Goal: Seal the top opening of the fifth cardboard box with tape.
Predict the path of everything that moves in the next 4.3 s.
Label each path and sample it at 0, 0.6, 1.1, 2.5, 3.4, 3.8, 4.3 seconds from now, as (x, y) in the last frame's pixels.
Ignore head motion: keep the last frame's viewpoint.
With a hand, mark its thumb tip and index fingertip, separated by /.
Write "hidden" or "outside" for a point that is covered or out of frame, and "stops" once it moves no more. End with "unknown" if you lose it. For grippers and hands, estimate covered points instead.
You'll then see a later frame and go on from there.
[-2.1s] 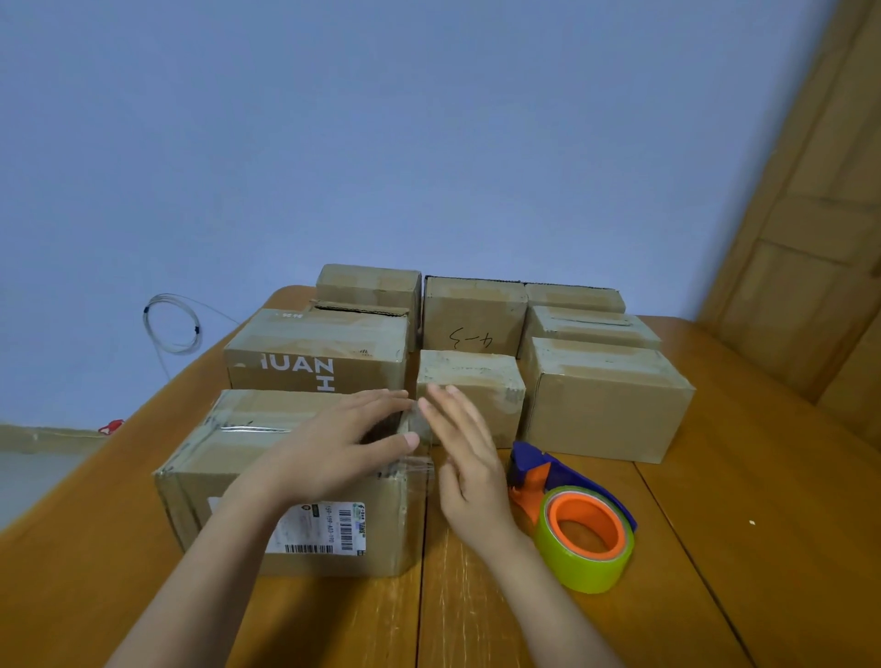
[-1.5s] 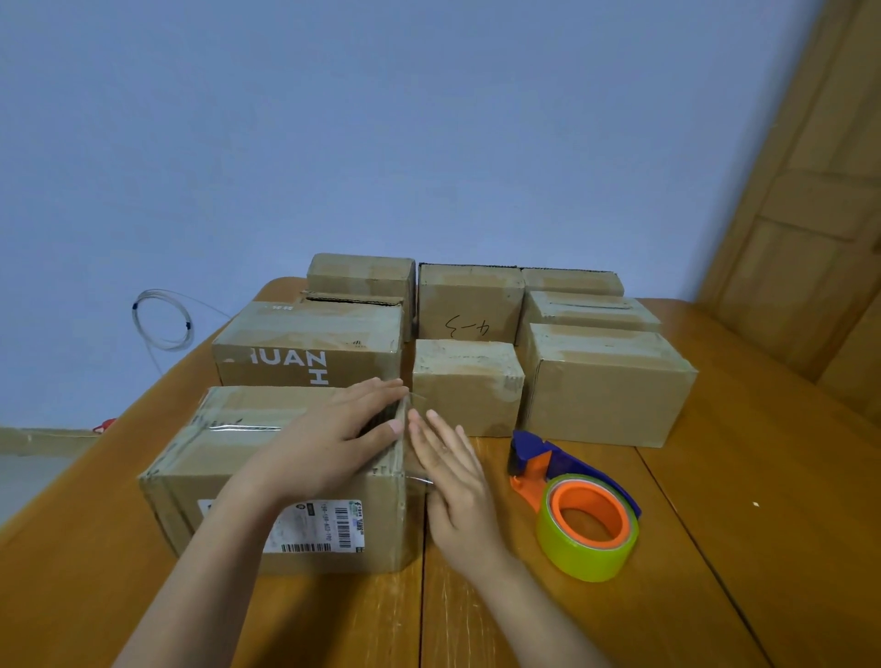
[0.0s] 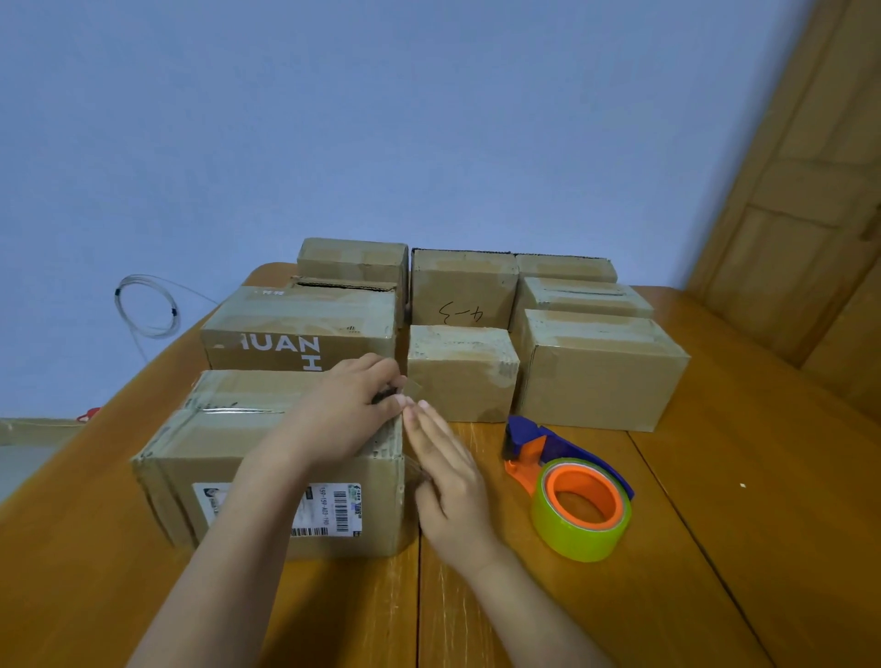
right hand: (426, 469)/(412, 399) (421, 396)/(416, 351) (407, 379)/(395, 376) (412, 408)/(408, 385) (419, 438)/(405, 400) (416, 437)/(408, 402) (413, 430)/(403, 387)

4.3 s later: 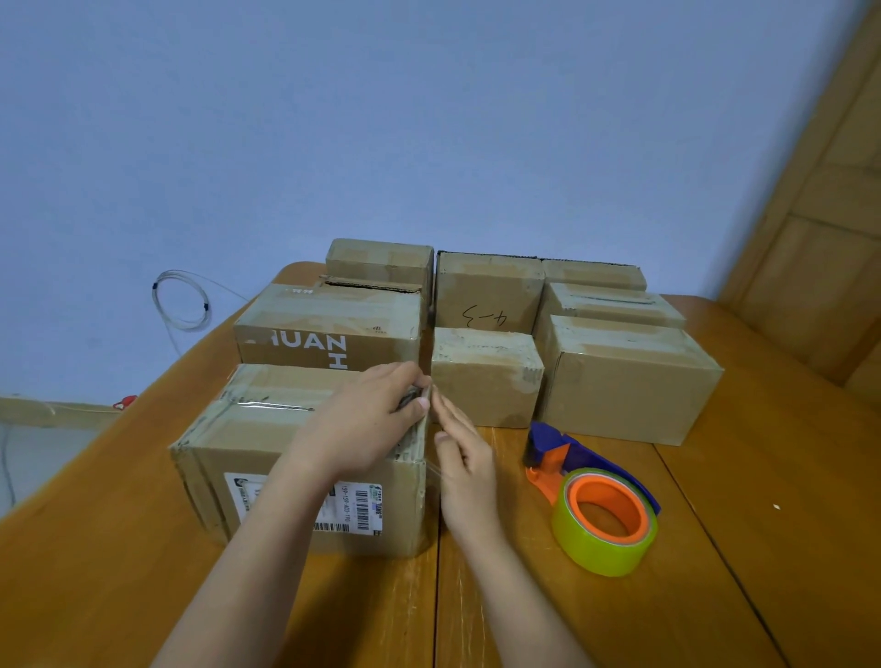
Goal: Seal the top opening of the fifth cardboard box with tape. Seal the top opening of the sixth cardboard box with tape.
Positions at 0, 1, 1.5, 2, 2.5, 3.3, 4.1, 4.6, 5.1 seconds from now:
cardboard box with white shipping label: (303, 463) (305, 462) (302, 462) (302, 462) (304, 463) (308, 464) (317, 472) (382, 469) (389, 467)
left hand: (428, 391)/(430, 382) (429, 391)/(432, 380) (430, 392)/(436, 376) (431, 390)/(435, 379) (430, 389)/(433, 380) (427, 389)/(429, 366) (334, 487)/(345, 374) (385, 464)/(377, 368) (398, 485)/(392, 370)
right hand: (436, 431)/(428, 388) (438, 450)/(426, 462) (412, 452)/(418, 450) (427, 446)/(419, 430) (422, 439)/(416, 430) (444, 442)/(424, 432) (356, 485)/(361, 369) (424, 468)/(421, 375) (417, 482)/(421, 370)

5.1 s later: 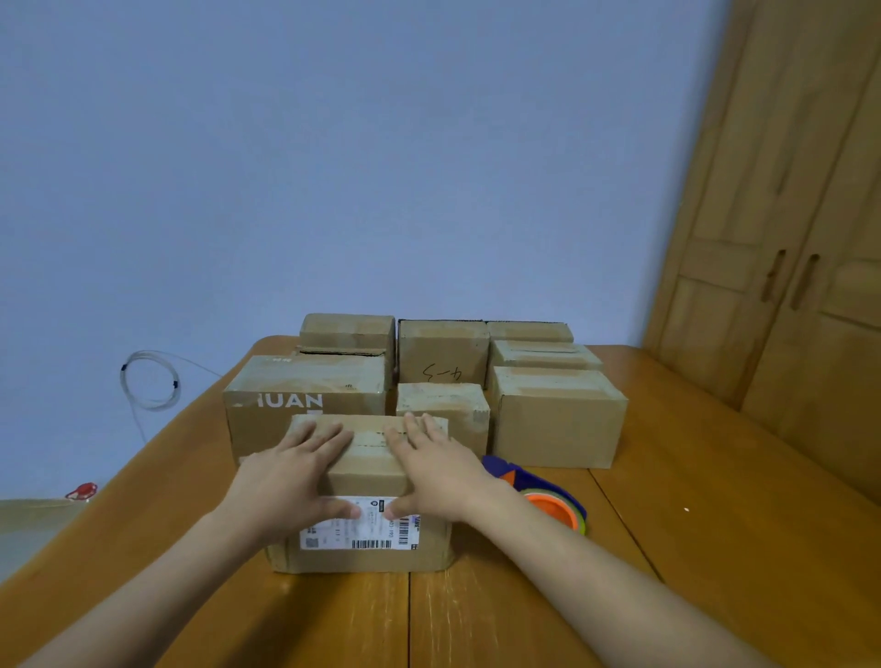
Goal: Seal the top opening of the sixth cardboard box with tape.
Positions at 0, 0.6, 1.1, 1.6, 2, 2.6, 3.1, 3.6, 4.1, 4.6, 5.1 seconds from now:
cardboard box with white shipping label: (362, 496) (372, 466) (452, 299) (474, 267) (454, 304) (445, 343) (443, 362) stops
left hand: (370, 508)/(362, 416) (379, 467)/(373, 376) (459, 300)/(431, 244) (480, 269)/(459, 224) (457, 304)/(443, 261) (448, 346)/(434, 303) (450, 361)/(429, 333) (407, 326)/(392, 320) (352, 355)/(348, 342) (332, 360)/(348, 347) (332, 359)/(342, 322)
right hand: (386, 507)/(386, 415) (399, 474)/(398, 380) (479, 300)/(470, 229) (496, 266)/(488, 214) (472, 302)/(465, 258) (462, 343)/(455, 303) (451, 364)/(454, 336) (435, 335)/(432, 314) (374, 347)/(381, 345) (367, 362)/(376, 355) (351, 351)/(354, 329)

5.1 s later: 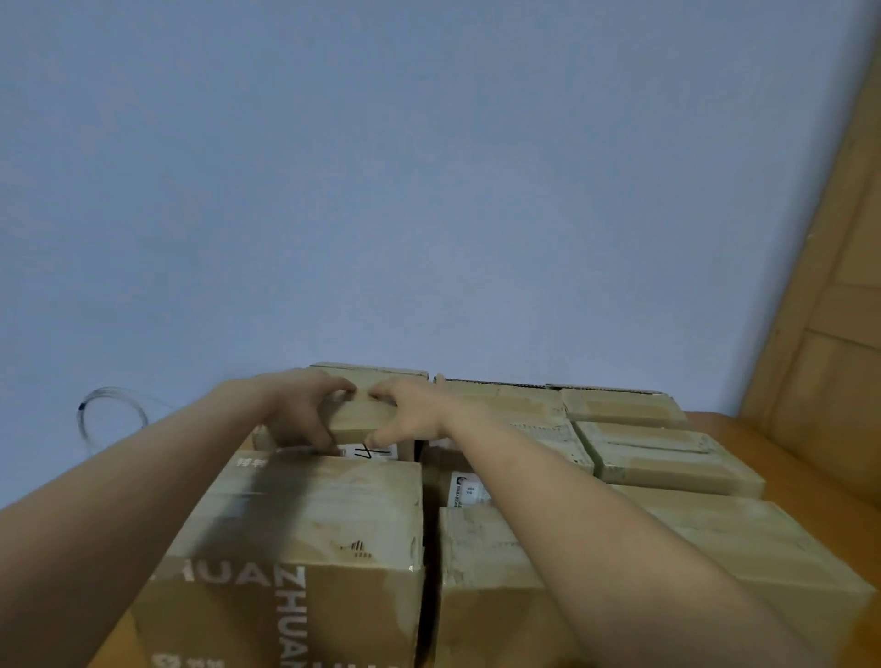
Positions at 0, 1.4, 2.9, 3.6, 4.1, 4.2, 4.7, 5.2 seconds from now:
cardboard box marked 4-4: (344, 424) hidden outside stops
left hand: (334, 451)/(354, 386) outside outside outside outside outside outside outside
right hand: (364, 441)/(372, 398) outside outside/(741, 616) outside/(648, 653) outside/(680, 633) outside/(687, 625) outside/(711, 612) outside/(667, 633)

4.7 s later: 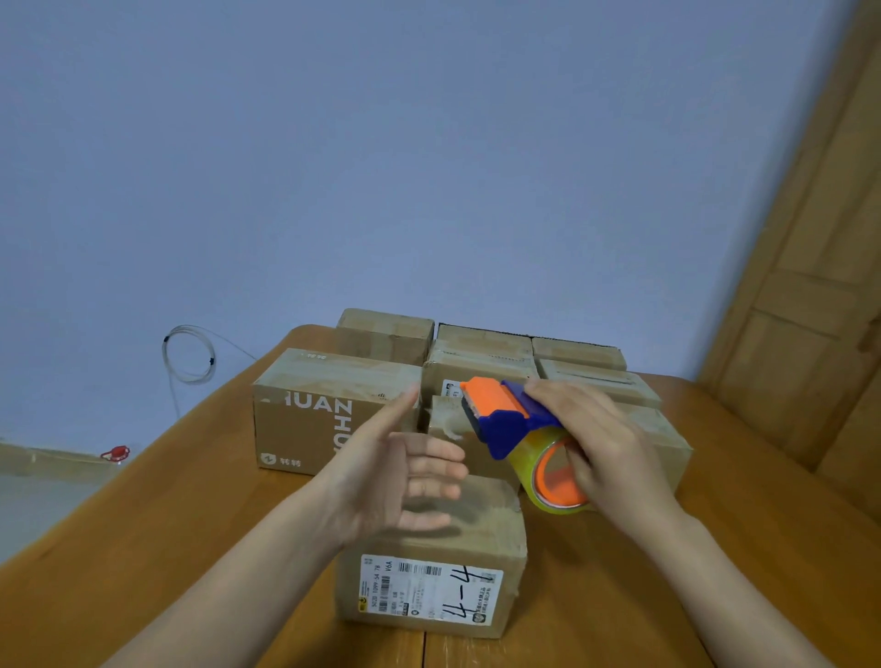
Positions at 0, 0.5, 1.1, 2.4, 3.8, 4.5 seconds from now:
cardboard box marked 4-4: (432, 555) (432, 555) (432, 555) (432, 555) (425, 553) (414, 545)
blue and orange tape dispenser: (530, 442) (516, 442) (532, 470) (633, 509) (580, 562) (559, 566)
left hand: (425, 389)/(463, 464) (445, 412)/(447, 448) (402, 434)/(395, 462) (313, 455)/(296, 487) (335, 548)/(341, 575) (352, 454)/(362, 443)
right hand: (572, 429)/(530, 383) (553, 441)/(512, 390) (566, 473)/(514, 412) (664, 529)/(618, 451) (598, 606)/(566, 513) (576, 615)/(552, 517)

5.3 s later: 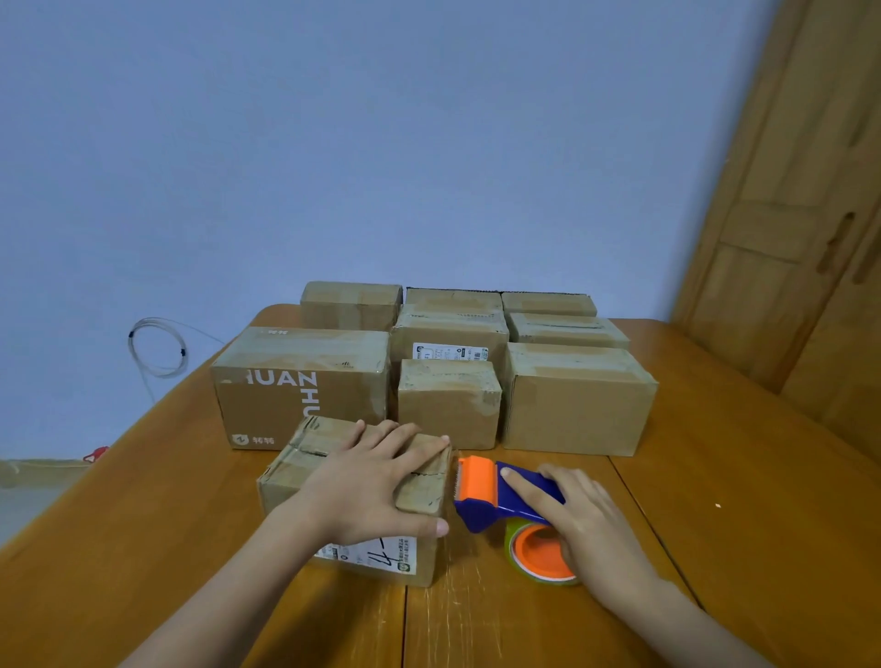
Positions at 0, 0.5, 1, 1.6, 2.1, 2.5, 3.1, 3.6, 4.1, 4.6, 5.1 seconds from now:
blue and orange tape dispenser: (522, 515) (538, 520) (524, 521) (522, 520) (521, 522) (529, 533) (515, 513) (500, 495) (516, 500) (553, 497) (531, 464)
left hand: (446, 526)/(452, 427) (448, 528)/(456, 433) (465, 515)/(456, 433) (456, 463)/(459, 443) (451, 466)/(458, 447) (451, 461)/(457, 442) (459, 482)/(461, 450) (456, 478)/(462, 446) (455, 475)/(460, 441) (475, 483)/(469, 442) (466, 519)/(434, 511)
right hand: (547, 584)/(512, 472) (574, 594)/(527, 476) (554, 601)/(514, 481) (553, 609)/(514, 483) (559, 609)/(513, 484) (569, 631)/(523, 499) (552, 554)/(498, 473) (546, 519)/(501, 477) (511, 468)/(477, 448) (571, 466)/(521, 412) (549, 452)/(515, 397)

